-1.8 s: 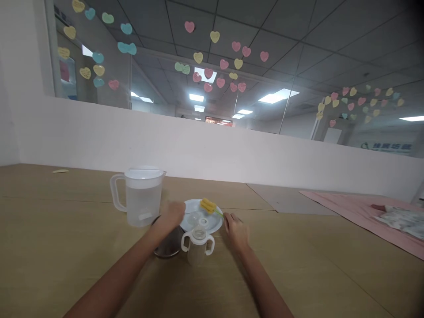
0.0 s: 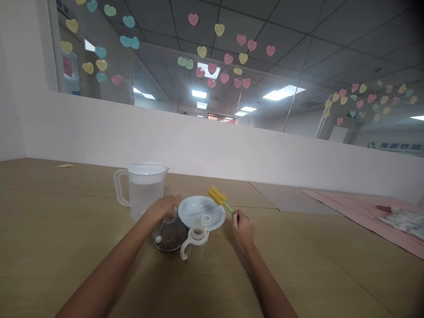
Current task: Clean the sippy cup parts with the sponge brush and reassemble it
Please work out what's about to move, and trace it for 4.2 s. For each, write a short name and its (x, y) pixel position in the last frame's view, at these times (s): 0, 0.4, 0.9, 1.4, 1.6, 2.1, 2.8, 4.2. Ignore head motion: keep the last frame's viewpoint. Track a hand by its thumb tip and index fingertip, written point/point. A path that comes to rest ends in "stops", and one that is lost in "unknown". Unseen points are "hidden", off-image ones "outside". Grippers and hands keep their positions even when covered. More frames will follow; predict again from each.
yellow sponge brush with green handle: (225, 204) (221, 206) (222, 205) (216, 211) (220, 208) (217, 211) (221, 203) (221, 203)
white screw ring: (205, 219) (205, 219) (205, 219) (205, 219) (205, 219) (205, 219) (203, 218) (203, 190)
clear silicone nipple: hidden hidden (195, 201) (196, 199) (176, 218) (172, 231) stops
right hand: (236, 213)/(233, 220) (233, 213)/(232, 213) (233, 211)/(231, 215) (229, 213)/(228, 223) (228, 212)/(232, 223) (225, 215)/(230, 220) (232, 214)/(230, 214) (228, 214)/(228, 219)

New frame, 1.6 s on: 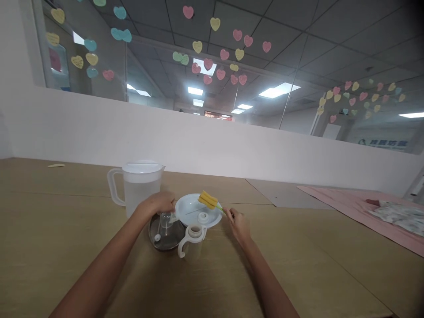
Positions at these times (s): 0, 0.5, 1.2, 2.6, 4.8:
white screw ring: (203, 216) (203, 216) (200, 216) (200, 188) (171, 236)
clear silicone nipple: (173, 216) (169, 230) (169, 230) (169, 230) hidden
left hand: (172, 211)/(170, 213) (167, 221)/(171, 222) (205, 218)/(199, 224) (198, 187)/(197, 196) (176, 231)/(173, 222)
right hand: (225, 209)/(229, 220) (222, 213)/(227, 217) (229, 212)/(227, 211) (225, 211)/(225, 216) (227, 212)/(229, 216)

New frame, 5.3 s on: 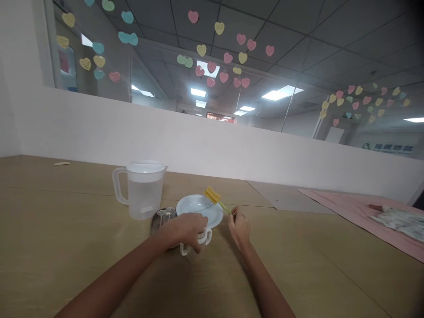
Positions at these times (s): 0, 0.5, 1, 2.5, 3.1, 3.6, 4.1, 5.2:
yellow sponge brush with green handle: (221, 202) (223, 194) (217, 202) hidden (226, 223) hidden hidden hidden
clear sippy cup with white handles: (197, 242) (197, 198) (187, 196) (203, 208) (204, 242) stops
weighted straw with clear disc: (161, 218) (161, 218) (161, 218) (161, 218) (161, 218) (161, 218) (158, 230) (192, 188)
thin wire straw brush: (203, 209) (203, 209) (203, 209) (203, 209) (203, 209) (203, 209) (193, 210) (204, 168)
left hand: (199, 255)/(204, 235) (203, 204)/(201, 184) (194, 204)/(196, 188) (211, 203)/(207, 187) (212, 250)/(221, 223) unknown
right hand: (232, 215)/(231, 214) (235, 205)/(235, 204) (233, 207)/(234, 206) unknown

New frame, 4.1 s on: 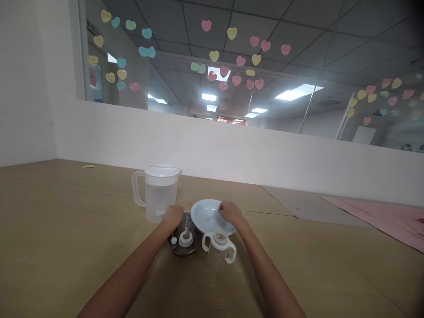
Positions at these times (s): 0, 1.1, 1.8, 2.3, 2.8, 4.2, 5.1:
weighted straw with clear disc: (175, 232) (213, 192) (213, 201) (217, 195) (224, 191) (223, 214) (225, 198)
thin wire straw brush: (212, 215) (229, 172) (226, 187) (239, 184) (252, 181) (213, 221) (213, 221)
left hand: (185, 214)/(184, 212) (213, 194)/(217, 194) (215, 201)/(218, 205) (219, 198)/(223, 200) (218, 196)/(220, 201) (194, 221)/(193, 217) (185, 235)/(186, 233)
right hand: (222, 209)/(220, 211) (218, 188)/(211, 187) (232, 179)/(227, 172) (222, 188)/(219, 187) (271, 175)/(265, 173) (223, 214)/(220, 215) (223, 195)/(218, 195)

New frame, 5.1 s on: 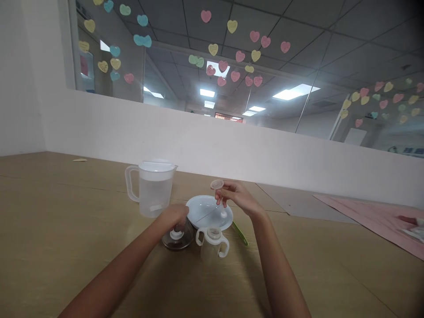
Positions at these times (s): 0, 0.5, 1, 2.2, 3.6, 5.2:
weighted straw with clear disc: (219, 194) (211, 214) (210, 247) (210, 247) (208, 249) (211, 252)
white screw ring: (177, 233) (184, 213) (207, 201) (226, 205) (212, 230) (215, 232)
left hand: (178, 231)/(180, 228) (183, 209)/(187, 210) (208, 199)/(211, 203) (215, 234)/(223, 226) (205, 247)/(209, 232) (206, 247)/(212, 231)
right hand: (217, 191)/(212, 191) (212, 222)/(205, 214) (200, 208)/(197, 194) (220, 189)/(231, 205) (214, 228)/(210, 224) (217, 227)/(208, 224)

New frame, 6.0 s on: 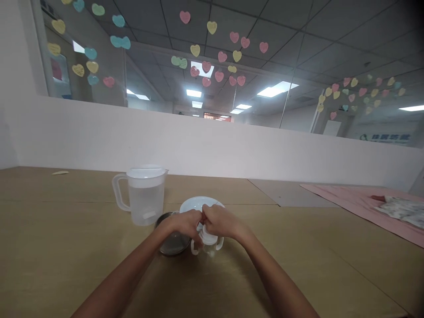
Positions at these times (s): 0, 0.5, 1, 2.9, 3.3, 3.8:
clear dome cap: hidden (174, 221) hidden (207, 223) (223, 214) (215, 216)
left hand: (200, 247)/(202, 235) (184, 219)/(193, 193) unknown
right hand: (207, 222)/(205, 217) (207, 222)/(209, 223) (202, 227)/(210, 216) (204, 227)/(204, 210) (218, 219)/(227, 203) (216, 219)/(207, 217)

